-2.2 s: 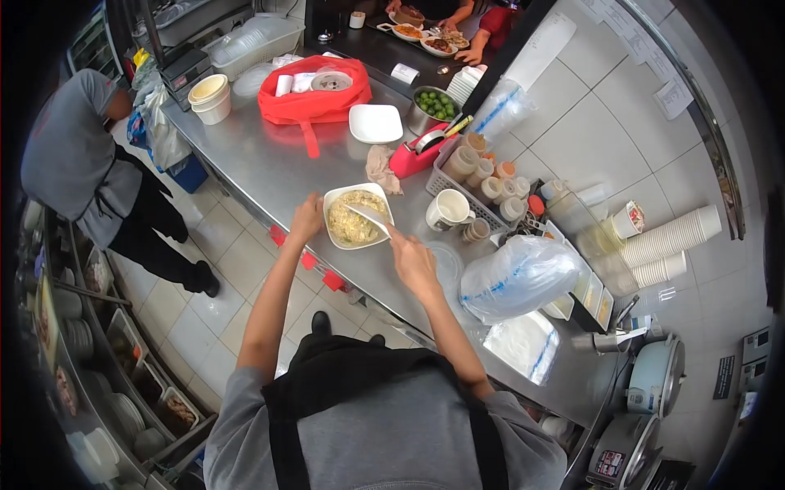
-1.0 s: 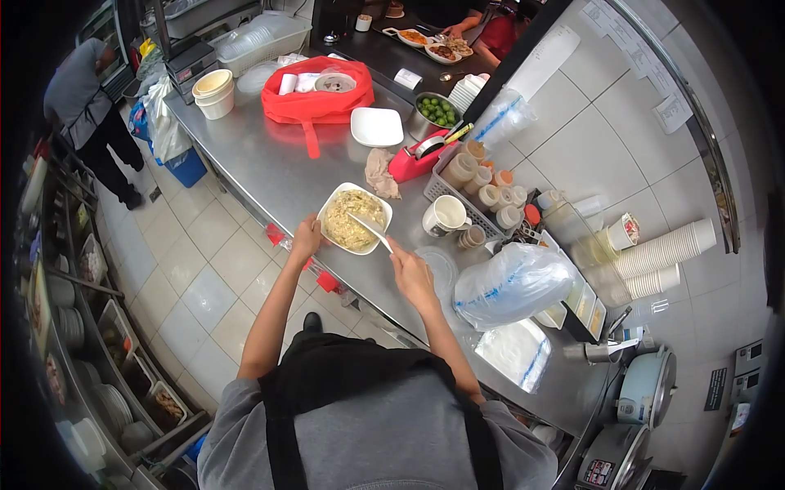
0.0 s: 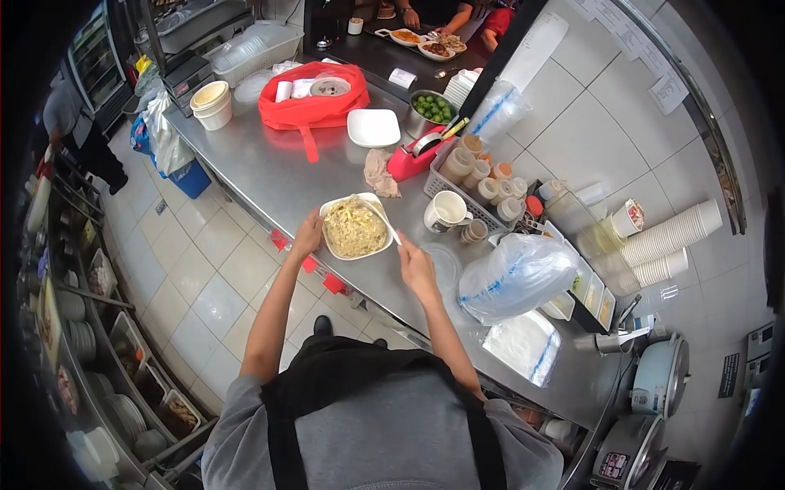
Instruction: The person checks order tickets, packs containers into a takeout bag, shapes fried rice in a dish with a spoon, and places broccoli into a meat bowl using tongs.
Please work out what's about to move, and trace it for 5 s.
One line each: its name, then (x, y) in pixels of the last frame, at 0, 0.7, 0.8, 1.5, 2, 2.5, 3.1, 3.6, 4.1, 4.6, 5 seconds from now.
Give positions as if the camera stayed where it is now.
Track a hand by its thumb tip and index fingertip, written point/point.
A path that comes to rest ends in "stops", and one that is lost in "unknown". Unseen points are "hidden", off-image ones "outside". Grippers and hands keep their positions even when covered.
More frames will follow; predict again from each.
square white dish of fried rice: (356, 227) (357, 228) (357, 228) (362, 229) (360, 229) (363, 227) (367, 226) (369, 199) (381, 49) (382, 60) (413, 6)
white plastic rice spoon: (383, 219) (386, 216) (384, 222) (381, 230) (377, 242) (391, 235) (374, 218) (406, 189) (637, 222) (675, 332) (643, 316)
left hand: (319, 216)/(318, 208) (320, 227)/(319, 219) (322, 231)/(320, 223) (329, 247)/(329, 249) (336, 203)/(334, 203) (336, 244)/(332, 245) (338, 243)/(334, 234) (329, 217)/(334, 210) (359, 54)/(365, 56) (375, 69)/(377, 68) (345, 32)/(345, 35)
right hand: (402, 249)/(399, 233) (400, 238)/(396, 224) (400, 243)/(396, 229) (401, 256)/(399, 240) (399, 271)/(397, 252) (401, 270)/(406, 249) (397, 247)/(396, 227) (448, 224)/(434, 208) (612, 226)/(610, 220) (657, 362)/(648, 352) (635, 326)/(634, 332)

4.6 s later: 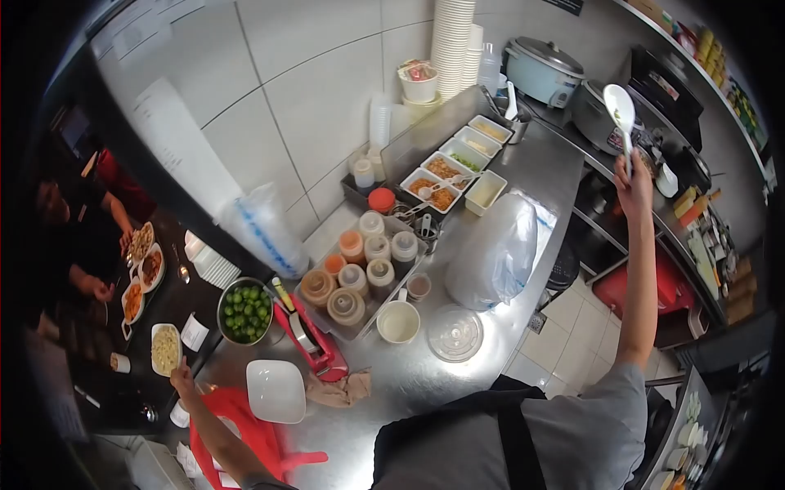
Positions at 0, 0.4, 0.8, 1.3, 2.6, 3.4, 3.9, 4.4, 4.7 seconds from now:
square white dish of fried rice: (166, 349) (98, 299) stops
white plastic rice spoon: (622, 120) (516, 96) (511, 102) (515, 136) (515, 136) (515, 136) (515, 136) hidden hidden
white paper order ticket: (235, 484) (235, 484) (235, 484) (235, 484) outside (280, 486) outside (164, 480) (184, 456)
left hand: (177, 359)/(176, 356) (148, 415)/(148, 411) outside (281, 465)/(263, 473) outside (268, 489)/(276, 485) outside outside (185, 471)/(179, 470)
right hand: (635, 150)/(622, 154) (527, 110)/(529, 112) (498, 118)/(499, 116) (587, 68)/(571, 62) (262, 420)/(250, 413) (253, 462)/(255, 464) outside (166, 473)/(143, 456) (185, 449)/(171, 433)

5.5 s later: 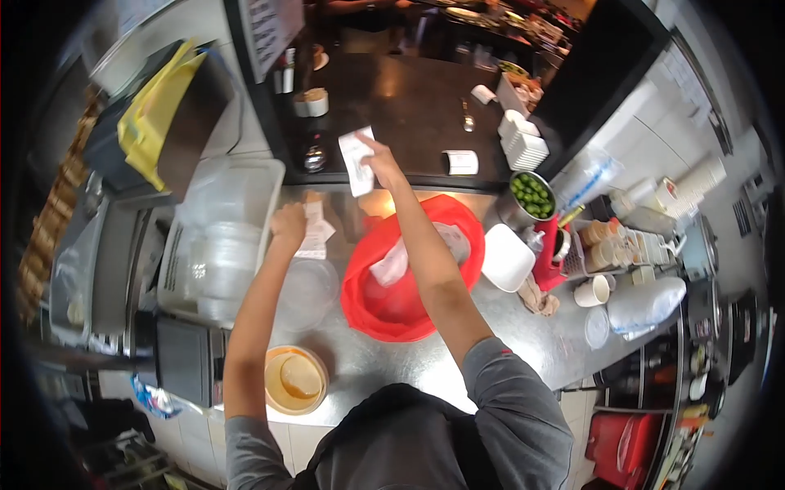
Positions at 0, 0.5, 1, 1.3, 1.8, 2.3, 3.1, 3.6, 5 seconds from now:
round paper bowl of meat: (449, 245) (449, 245) (449, 245) (449, 245) (449, 245) (449, 245) (449, 245) (449, 245) (475, 350)
clear round plastic lid: (449, 244) (449, 244) (449, 244) (449, 244) (449, 244) (449, 244) (449, 244) (449, 244) (472, 349)
white paper order ticket: (359, 160) (374, 140) (379, 152) (368, 136) (367, 114) (389, 118) stops
white paper order ticket: (460, 162) (460, 162) (387, 151) (374, 136) (369, 114) (389, 117) stops
plastic-wrapped napkin packet: (390, 265) (390, 265) (390, 265) (390, 265) (390, 265) (396, 258) (397, 267) (362, 99) (349, 126)
left hand: (309, 221)/(295, 206) (369, 141)/(365, 129) (370, 149)/(362, 144) (331, 122)/(325, 104) (344, 126)/(343, 118) (389, 268)/(380, 259) (394, 297)/(379, 274) (369, 340)/(369, 338) (448, 372)/(454, 369)
right hand: (362, 166)/(355, 137) (459, 137)/(465, 130) (390, 153)/(391, 144) (376, 140)/(380, 130) (380, 122)/(377, 96) (425, 301)/(430, 301) (397, 303)/(401, 271) (380, 109)/(377, 102) (491, 298)/(474, 285)

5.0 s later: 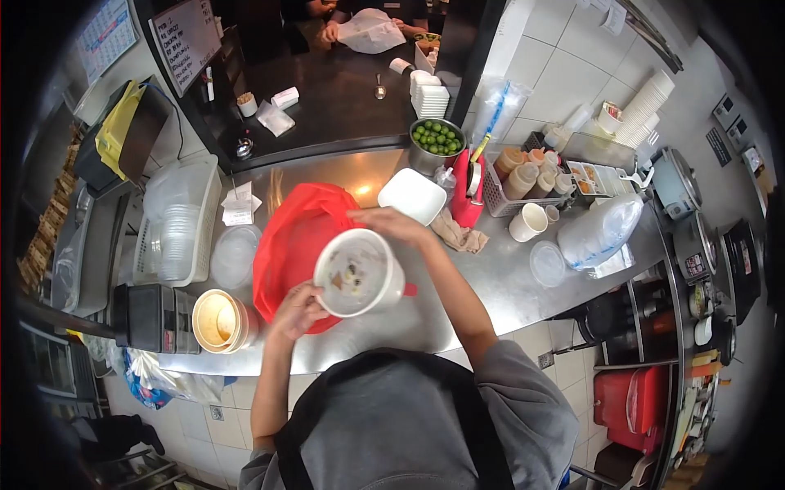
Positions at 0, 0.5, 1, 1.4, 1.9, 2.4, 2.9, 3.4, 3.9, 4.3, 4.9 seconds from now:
round paper bowl of meat: (357, 273) (411, 280) (410, 280) (423, 273) (412, 251) stops
clear round plastic lid: (353, 272) (411, 279) (410, 279) (423, 272) (412, 250) stops
left hand: (317, 287)/(325, 286) (392, 308)/(387, 317) (407, 252)/(402, 255) (403, 252)/(394, 255) (393, 243)/(378, 240) (404, 321)/(415, 314) (264, 406)/(255, 386) outside unknown
right hand: (365, 221)/(352, 213) (434, 293)/(430, 285) (447, 259)/(435, 272) (417, 259)/(430, 271) (523, 326)/(535, 341) (425, 313)/(426, 308) (289, 420)/(269, 414) (168, 472)/(165, 473) outside unknown

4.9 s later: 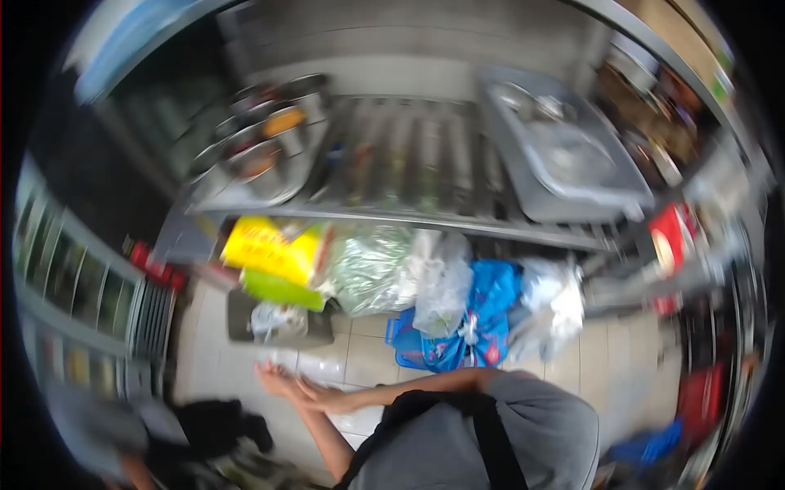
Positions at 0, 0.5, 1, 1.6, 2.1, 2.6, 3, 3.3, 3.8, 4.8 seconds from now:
round paper bowl of meat: (685, 242) (685, 242) (685, 242) (685, 242) (687, 243) (682, 254) (688, 257) stops
clear round plastic lid: (690, 241) (690, 241) (690, 241) (690, 241) (689, 241) (682, 254) (686, 257) (688, 255) (705, 278) hidden
left hand: (257, 369)/(259, 360) (302, 311)/(308, 315) (508, 432)/(510, 429) (674, 329)/(673, 326) (692, 246)/(691, 242) (690, 245)/(684, 243) (694, 245)/(691, 245) (696, 244)/(693, 243) (715, 274)/(718, 275) (716, 266)/(718, 258)
right hand: (304, 403)/(295, 380) (490, 418)/(494, 426) (514, 431)/(526, 416) (670, 338)/(664, 335) (688, 345)/(683, 343) (699, 248)/(695, 250) (702, 243)/(700, 247) (704, 241)/(701, 246) (717, 275)/(714, 275) (730, 235)/(731, 234)

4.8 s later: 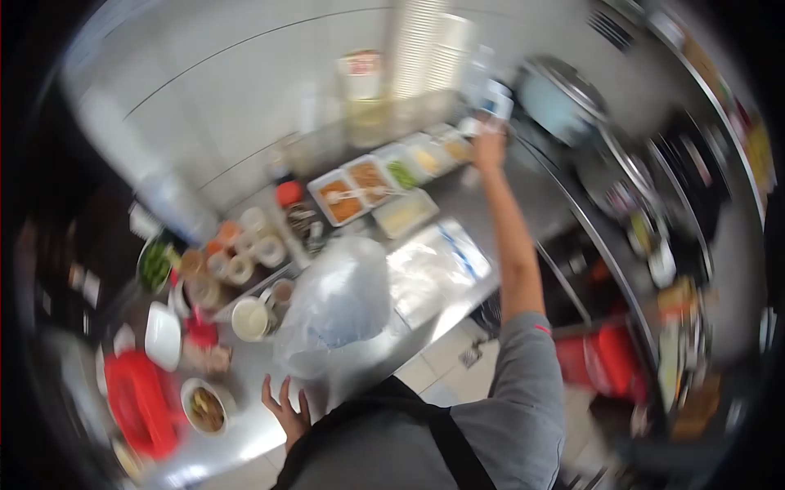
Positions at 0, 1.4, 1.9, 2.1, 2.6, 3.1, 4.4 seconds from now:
red takeout bag: (139, 402) (139, 402) (139, 402) (139, 402) (138, 404) outside outside
round paper bowl of meat: (207, 407) (207, 407) (239, 412) (247, 398) stops
metal tongs: hidden (477, 107) (489, 96) (495, 92) (509, 80) (200, 489) outside
left hand: (299, 394)/(286, 379) (238, 444)/(231, 441) (254, 434)/(246, 436) (246, 434)/(245, 430) (158, 430)/(135, 424) outside outside
right hand: (479, 142)/(484, 136) (498, 147)/(495, 137) (510, 138)/(515, 134) (503, 138)/(505, 129) (538, 103)/(542, 98) outside outside

